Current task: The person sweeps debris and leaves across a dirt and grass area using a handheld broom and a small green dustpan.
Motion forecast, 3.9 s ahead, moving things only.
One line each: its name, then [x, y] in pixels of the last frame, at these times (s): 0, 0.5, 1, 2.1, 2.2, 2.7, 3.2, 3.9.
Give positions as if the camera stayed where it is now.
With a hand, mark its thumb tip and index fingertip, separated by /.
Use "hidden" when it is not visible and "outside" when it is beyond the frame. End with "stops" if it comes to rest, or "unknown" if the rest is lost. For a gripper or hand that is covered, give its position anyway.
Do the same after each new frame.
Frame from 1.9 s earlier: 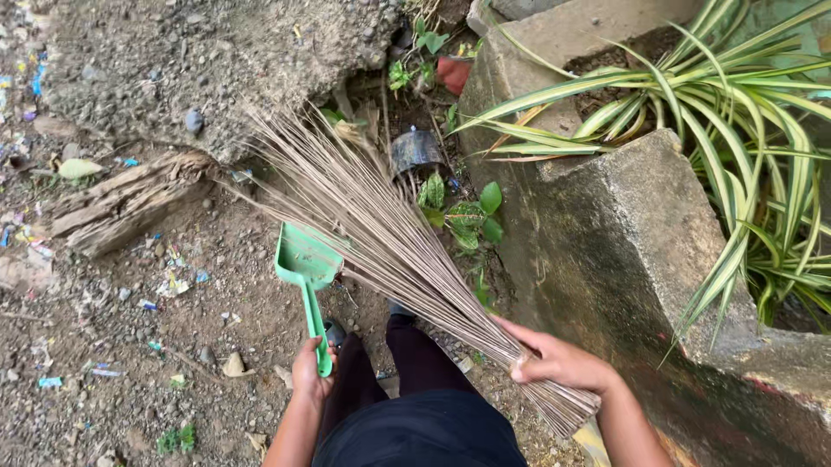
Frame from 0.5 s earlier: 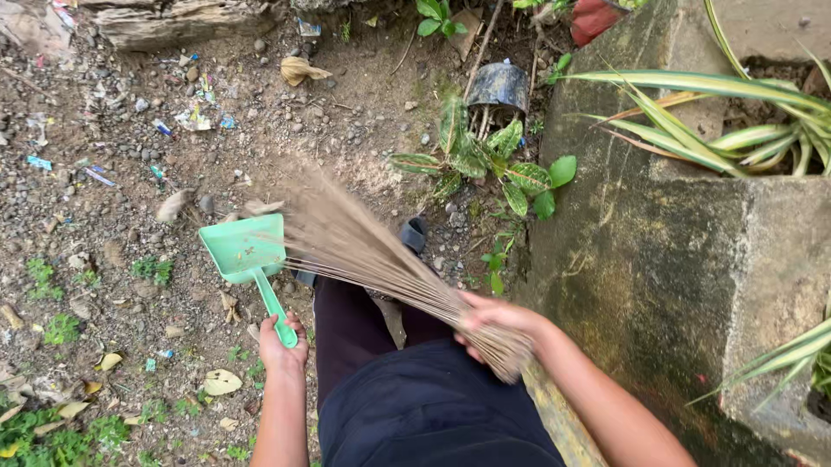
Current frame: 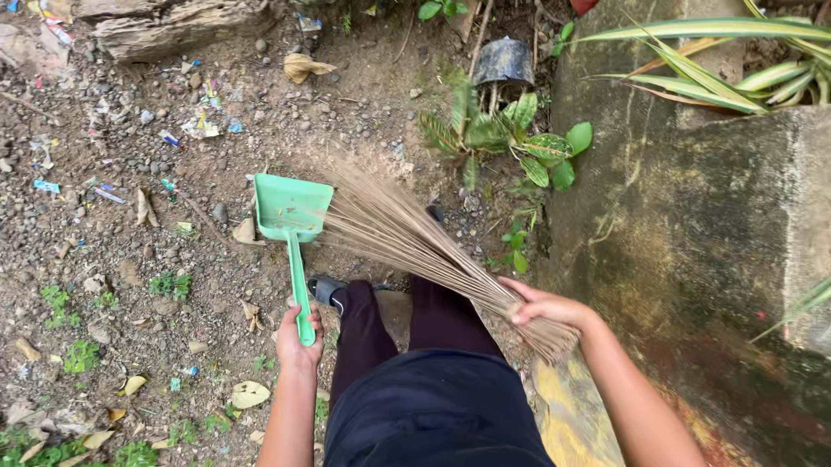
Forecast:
stick broom: [435, 259] [262, 318] [211, 340] [81, 176] [6, 164] outside outside outside
small green dustpan: [291, 218] [136, 323] [113, 436] [76, 250] [64, 271] [44, 290] outside outside
left hand: [300, 303]/[308, 303] [217, 403]/[226, 396] [184, 452]/[192, 443] [174, 300]/[187, 293] [170, 308]/[182, 301] [97, 300]/[113, 295] [40, 245]/[52, 244] outside
right hand: [517, 324]/[503, 283] [312, 350]/[312, 327] [248, 355]/[253, 352] [98, 186]/[115, 202] [51, 141]/[77, 161] outside outside outside

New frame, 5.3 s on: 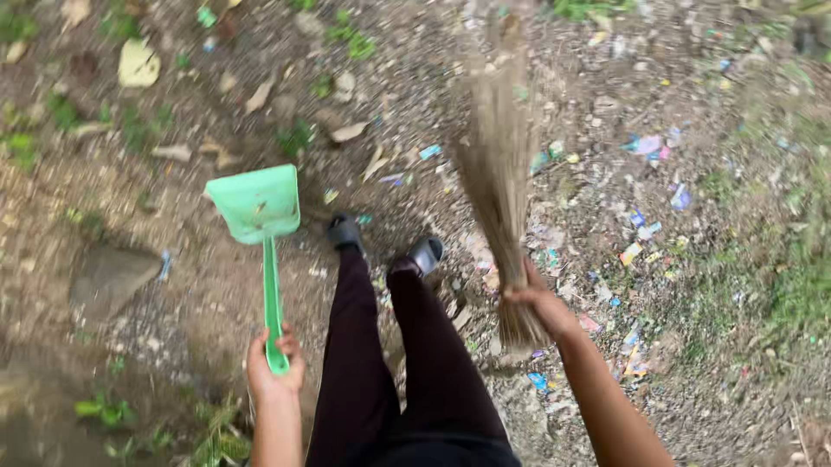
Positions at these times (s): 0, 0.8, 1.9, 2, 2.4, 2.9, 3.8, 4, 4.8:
stick broom: [503, 214] [315, 222] [85, 197] [58, 206] outside outside outside outside outside
small green dustpan: [260, 214] [173, 313] [97, 348] [72, 331] outside outside outside outside outside
left hand: [265, 338]/[277, 328] [220, 372]/[230, 368] [161, 378]/[168, 373] [141, 361]/[146, 358] outside/[13, 375] outside outside outside outside
right hand: [508, 299]/[523, 263] [320, 268]/[330, 268] [118, 249]/[134, 221] [100, 273]/[118, 221] [4, 197]/[32, 177] outside outside outside outside

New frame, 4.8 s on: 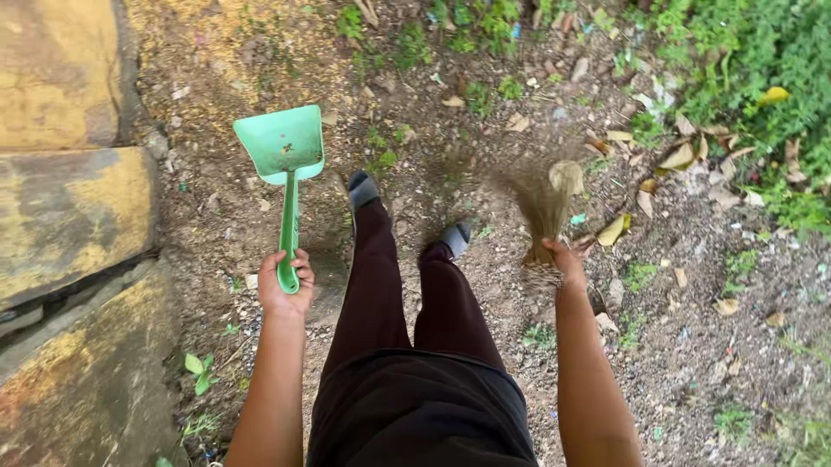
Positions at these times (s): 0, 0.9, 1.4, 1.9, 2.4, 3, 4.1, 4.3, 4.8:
stick broom: [543, 218] [364, 154] [321, 81] outside [433, 51] outside outside outside outside
small green dustpan: [283, 153] [226, 138] [254, 65] [261, 63] outside outside outside outside outside
left hand: [283, 254]/[294, 251] [226, 215]/[233, 217] [242, 172]/[249, 172] [250, 124]/[256, 130] [259, 41]/[263, 49] outside outside outside outside
right hand: [535, 243]/[525, 249] [381, 178]/[388, 176] [339, 113]/[341, 123] [396, 11]/[382, 21] [462, 78]/[453, 92] outside outside outside outside

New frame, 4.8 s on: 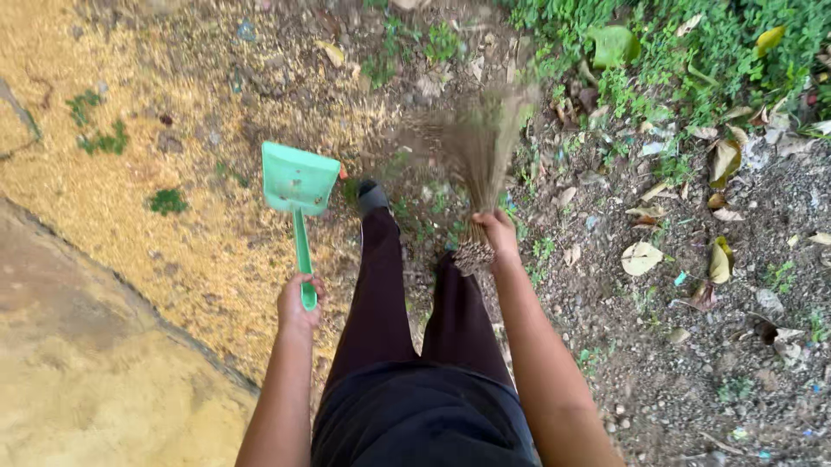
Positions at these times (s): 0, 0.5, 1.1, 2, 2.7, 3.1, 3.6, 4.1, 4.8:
stick broom: [483, 182] [334, 115] [380, 23] outside outside outside outside outside outside
small green dustpan: [297, 187] [292, 162] [281, 141] [339, 79] outside outside outside outside outside
left hand: [309, 277]/[312, 271] [271, 239]/[277, 242] [258, 219]/[266, 223] [315, 134]/[318, 143] outside outside outside outside outside
right hand: [471, 223]/[472, 220] [326, 149]/[333, 158] [372, 47]/[371, 51] [419, 27]/[434, 30] outside outside outside outside outside

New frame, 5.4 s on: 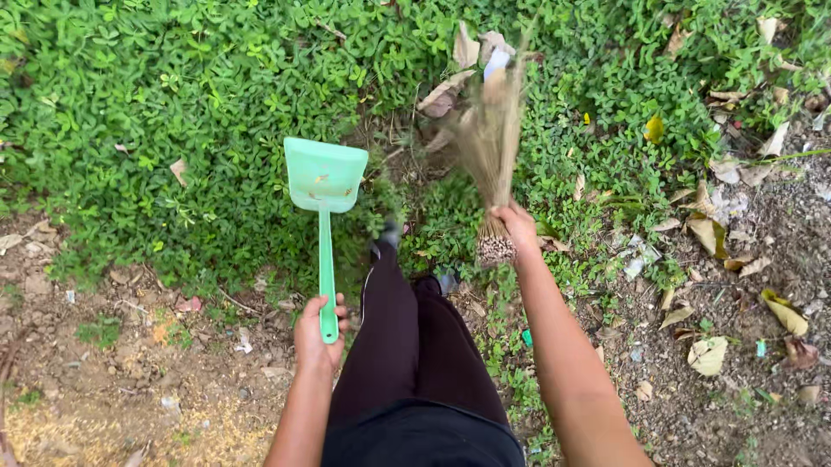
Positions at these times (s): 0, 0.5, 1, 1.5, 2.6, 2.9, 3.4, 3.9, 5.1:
stick broom: [495, 162] [491, 86] [508, 66] [558, 19] [533, 221] [531, 279] [544, 235] [577, 204] [536, 200]
small green dustpan: [323, 183] [333, 88] [382, 3] [384, 12] [539, 115] [525, 114] [497, 96] [507, 106] [493, 96]
left hand: [322, 294]/[333, 292] [317, 195]/[323, 198] [332, 115]/[338, 118] [326, 108]/[332, 117] [426, 117]/[428, 120] [421, 115]/[420, 122] [408, 112]/[405, 119] [408, 114]/[405, 121] [404, 102]/[401, 109]
right hand: [494, 204]/[498, 196] [476, 171]/[498, 153] [480, 138]/[499, 132] [510, 75]/[544, 68] [489, 255]/[485, 246] [441, 302]/[466, 313] [457, 261]/[480, 275] [475, 229]/[519, 239] [513, 180]/[500, 174]

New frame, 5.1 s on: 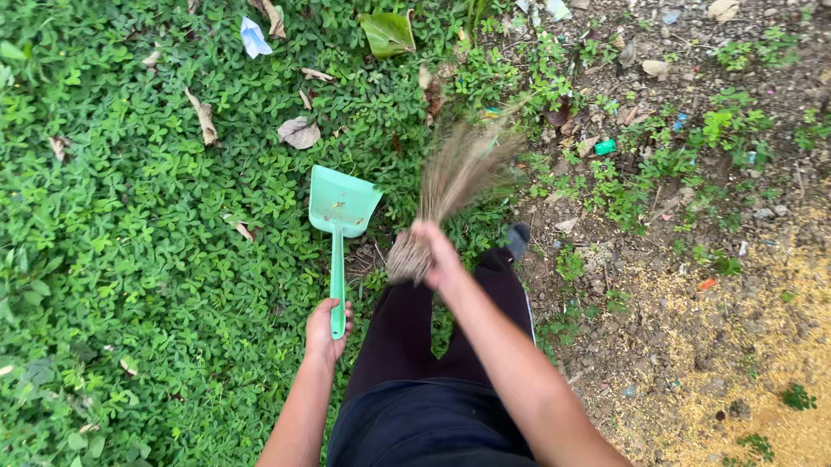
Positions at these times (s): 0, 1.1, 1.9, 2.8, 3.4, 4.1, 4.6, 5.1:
stick broom: [444, 201] [689, 183] [779, 71] [786, 105] [679, 134] [643, 52] [755, 33] outside
small green dustpan: [341, 209] [494, 102] [509, 52] [559, 13] [538, 42] [552, 38] outside outside
left hand: [335, 299]/[341, 299] [485, 211]/[490, 214] [510, 181]/[511, 182] [522, 124]/[525, 130] [518, 145]/[518, 148] [525, 147]/[527, 154] [528, 88]/[530, 96] [531, 49]/[537, 62]
right hand: [418, 228]/[411, 229] [671, 255]/[657, 244] [763, 209]/[793, 148] [726, 193]/[767, 164] [734, 206]/[698, 193] [640, 92]/[620, 103] [733, 40]/[688, 67] outside

